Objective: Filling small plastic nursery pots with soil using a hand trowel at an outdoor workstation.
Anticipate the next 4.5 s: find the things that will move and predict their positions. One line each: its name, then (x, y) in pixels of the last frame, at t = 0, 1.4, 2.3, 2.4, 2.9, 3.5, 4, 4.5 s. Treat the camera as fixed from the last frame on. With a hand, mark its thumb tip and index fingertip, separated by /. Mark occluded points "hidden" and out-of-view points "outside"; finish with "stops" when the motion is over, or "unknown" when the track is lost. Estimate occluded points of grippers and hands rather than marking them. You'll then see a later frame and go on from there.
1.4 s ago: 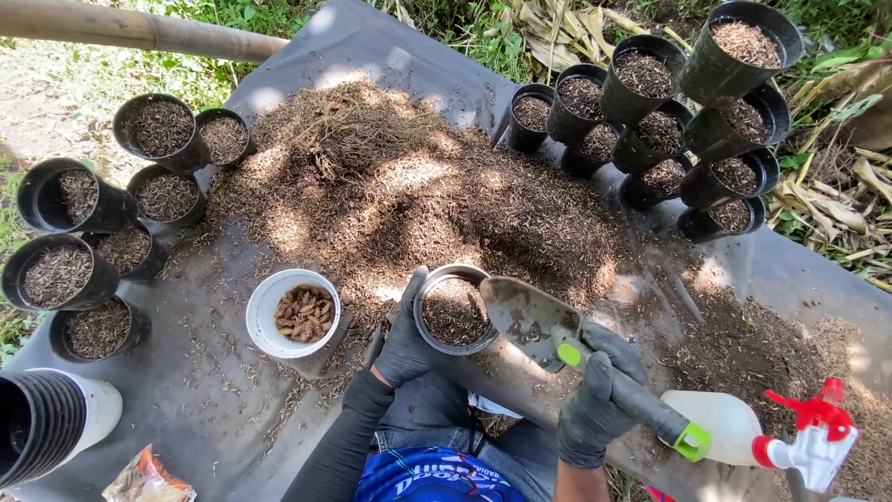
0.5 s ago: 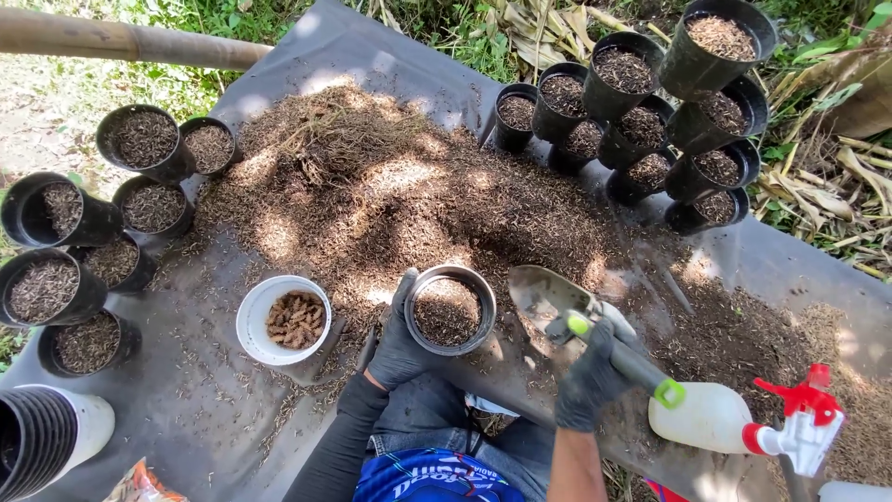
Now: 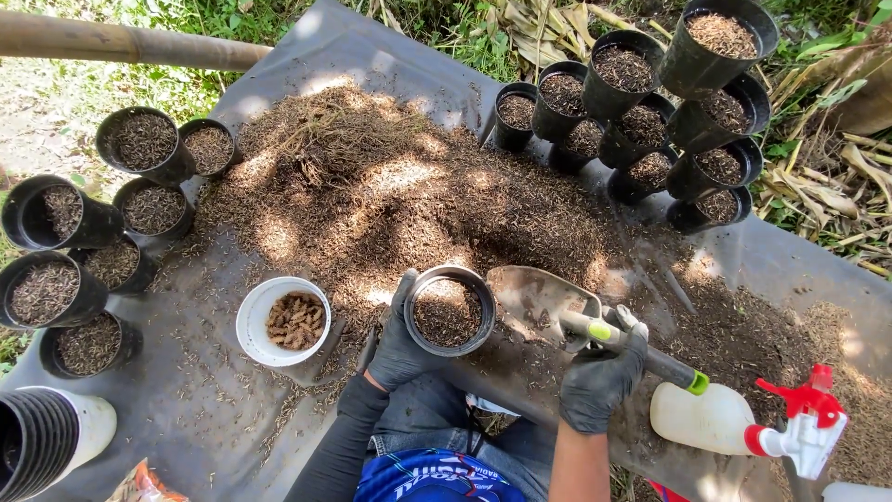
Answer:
metal hand trowel with grey and green handle: (580, 322) (574, 320) (570, 316) (554, 309) (579, 321) (574, 352) (580, 329) (588, 330)
black plastic nursery pot with soil: (449, 311) (448, 309) (448, 309) (449, 310) (447, 309) (447, 308) (439, 308) (469, 311)
left hand: (462, 352)/(403, 279) (437, 341)/(385, 271) (461, 352)/(404, 279) (445, 366)/(401, 271) (456, 358)/(405, 274) (459, 355)/(403, 276) (453, 368)/(397, 285) (470, 331)/(442, 245)
right hand: (643, 332)/(629, 313) (633, 320)/(618, 307) (595, 314)/(593, 298) (574, 297)/(575, 289) (635, 317)/(620, 310) (596, 364)/(610, 345) (612, 338)/(583, 321) (581, 351)/(635, 323)

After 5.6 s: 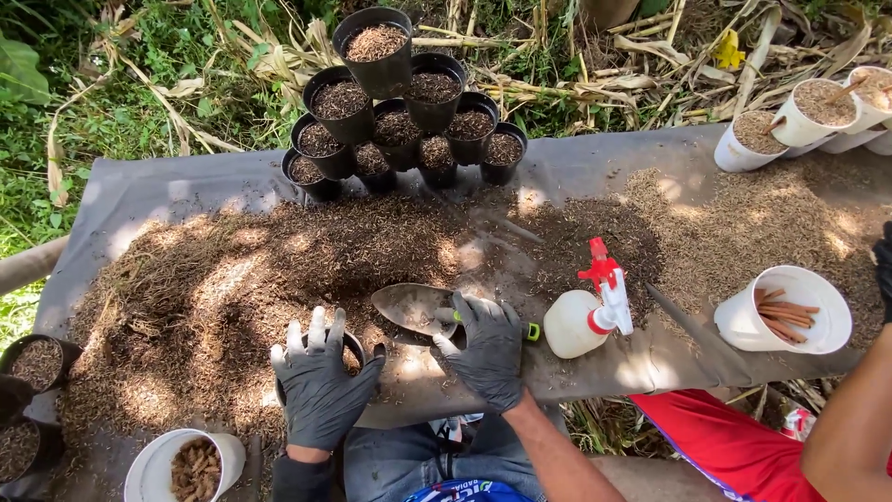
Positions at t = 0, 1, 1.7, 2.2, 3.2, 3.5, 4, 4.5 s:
metal hand trowel with grey and green handle: (446, 314) (446, 314) (436, 318) (451, 319) (410, 333) (389, 332) (428, 341) (415, 327)
black plastic nursery pot with soil: (332, 364) (332, 364) (314, 376) (319, 372) (314, 377) stops
left hand: (379, 361)/(341, 317) (376, 351)/(300, 309) (363, 406)/(232, 384) (322, 387)/(257, 380) (324, 398)/(260, 383) stops
right hand: (434, 335)/(452, 297) (433, 336)/(466, 289) (426, 352)/(449, 293) (461, 329)/(461, 299) (432, 346)/(421, 313) (418, 345)/(394, 317) (433, 348)/(464, 353) (436, 343)/(433, 304)

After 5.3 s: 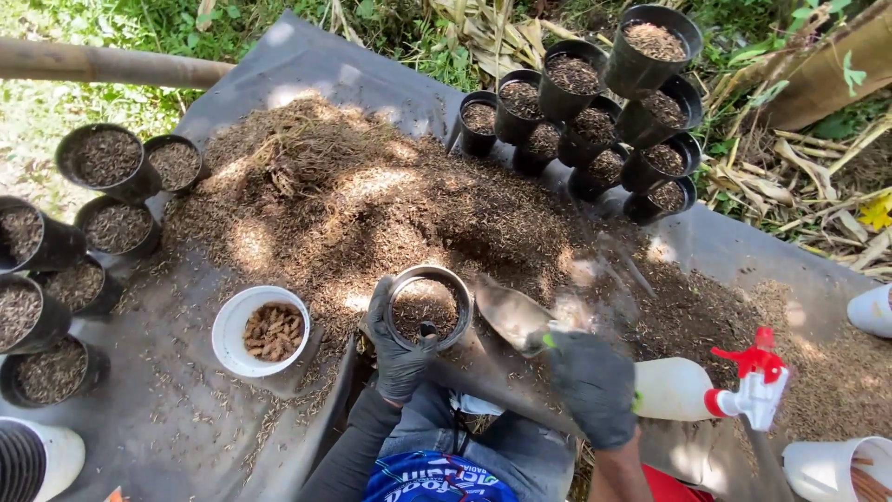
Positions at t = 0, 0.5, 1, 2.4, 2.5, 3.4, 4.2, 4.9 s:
metal hand trowel with grey and green handle: (539, 336) (543, 316) (548, 309) (614, 347) (614, 347) (538, 325) (560, 331) (527, 325)
left hand: (433, 333)/(379, 288) (433, 335)/(381, 292) (435, 336)/(384, 289) (422, 322)/(385, 296) (424, 320)/(383, 293) (407, 313)/(376, 274) (396, 313)/(380, 279) (447, 360)/(369, 280)
right hand: (541, 344)/(537, 340) (546, 332)/(553, 306) (551, 328)/(542, 308) (621, 456)/(682, 432) (584, 371)/(602, 333) (556, 349)/(564, 330) (580, 354)/(589, 330) (549, 354)/(552, 333)

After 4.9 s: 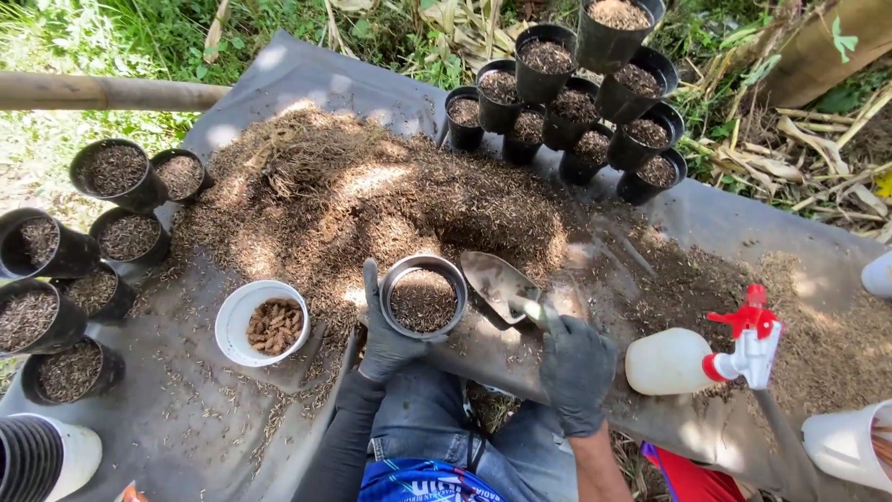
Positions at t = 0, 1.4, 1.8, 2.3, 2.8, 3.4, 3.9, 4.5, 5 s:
black plastic nursery pot with soil: (422, 296) (440, 299) (437, 298) (433, 305) (441, 307) (422, 233) (387, 11) (397, 85) (398, 101)
left hand: (444, 340)/(364, 266) (428, 319)/(400, 269) (401, 305)/(389, 271) (404, 317)/(394, 292) (417, 319)/(397, 284) (392, 222)/(389, 176) outside (370, 70)/(367, 71) (377, 84)/(374, 86)
right hand: (548, 332)/(551, 311) (429, 341)/(448, 298) (448, 336)/(467, 296) (449, 337)/(459, 310) (459, 340)/(456, 314) (470, 240)/(445, 256) (420, 19)/(439, 11) (423, 98)/(438, 88) (420, 109)/(417, 112)

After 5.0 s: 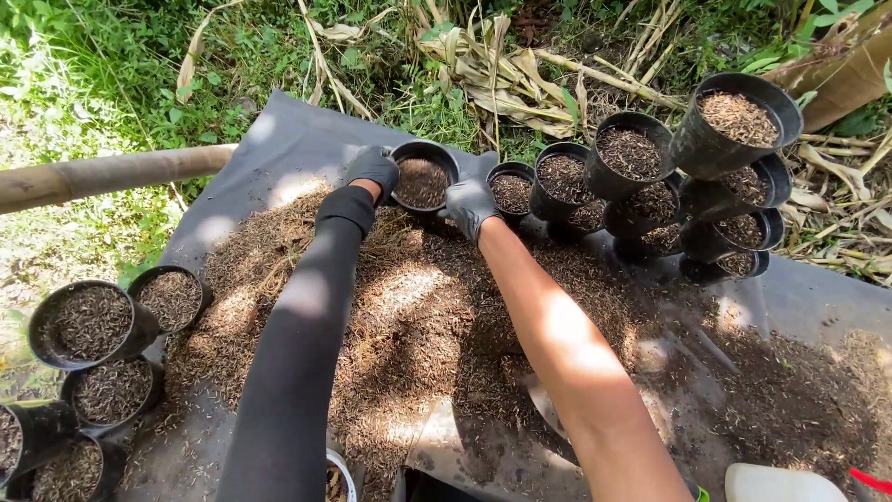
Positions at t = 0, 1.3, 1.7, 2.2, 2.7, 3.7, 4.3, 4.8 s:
metal hand trowel with grey and green handle: (548, 411) (583, 407) (628, 352) (578, 332) (607, 308) (547, 314) (626, 386) (611, 358)
left hand: (398, 163)/(391, 161) (564, 417)/(604, 396) (531, 378)/(480, 340) (530, 373)/(481, 339) (539, 376)/(490, 340) (525, 377)/(483, 344) stops
right hand: (443, 181)/(439, 183) (633, 472)/(660, 445) (644, 410)/(653, 388) (611, 435)/(618, 380) (638, 366)/(645, 331) (574, 371)/(580, 361) (618, 472)/(642, 441) (617, 457)/(642, 421)

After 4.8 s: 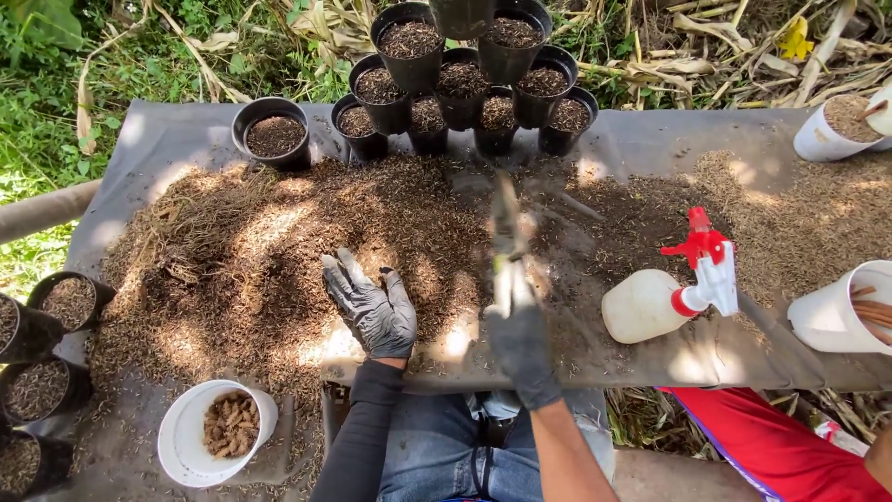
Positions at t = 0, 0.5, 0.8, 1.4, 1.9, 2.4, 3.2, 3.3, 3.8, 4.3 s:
metal hand trowel with grey and green handle: (507, 248) (444, 245) (500, 244) (496, 301) (480, 269) (467, 279) (411, 261) (418, 253) (406, 235) (405, 258)
left hand: (388, 272)/(339, 248) (390, 271)/(340, 247) (391, 272)/(338, 246) (389, 272)/(342, 255) (390, 273)/(342, 254) (389, 274)/(343, 254) (376, 280)/(324, 260) (377, 277)/(324, 257) (376, 275)/(323, 257) (340, 282)/(294, 271)
right hand: (490, 313)/(515, 280) (435, 322)/(451, 251) (477, 310)/(510, 261) (462, 371)/(509, 314) (449, 348)/(497, 289) (437, 339)/(475, 286) (411, 342)/(426, 273) (412, 335)/(433, 270) (412, 307)/(427, 241) (399, 313)/(412, 280)

